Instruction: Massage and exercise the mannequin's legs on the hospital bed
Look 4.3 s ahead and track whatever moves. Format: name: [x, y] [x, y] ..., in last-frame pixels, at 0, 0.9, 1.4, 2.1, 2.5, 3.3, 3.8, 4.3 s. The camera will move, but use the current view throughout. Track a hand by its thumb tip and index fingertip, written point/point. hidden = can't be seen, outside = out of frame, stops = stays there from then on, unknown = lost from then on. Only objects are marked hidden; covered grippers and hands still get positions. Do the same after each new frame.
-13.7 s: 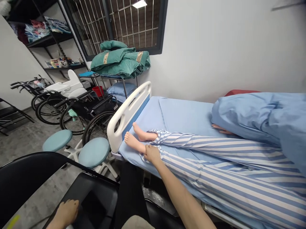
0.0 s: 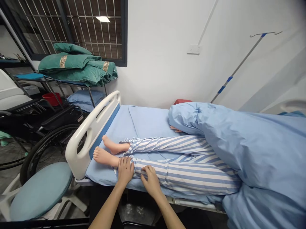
right hand: [144, 175]/[141, 171] [115, 150]/[114, 142] [113, 153]/[115, 145] stops

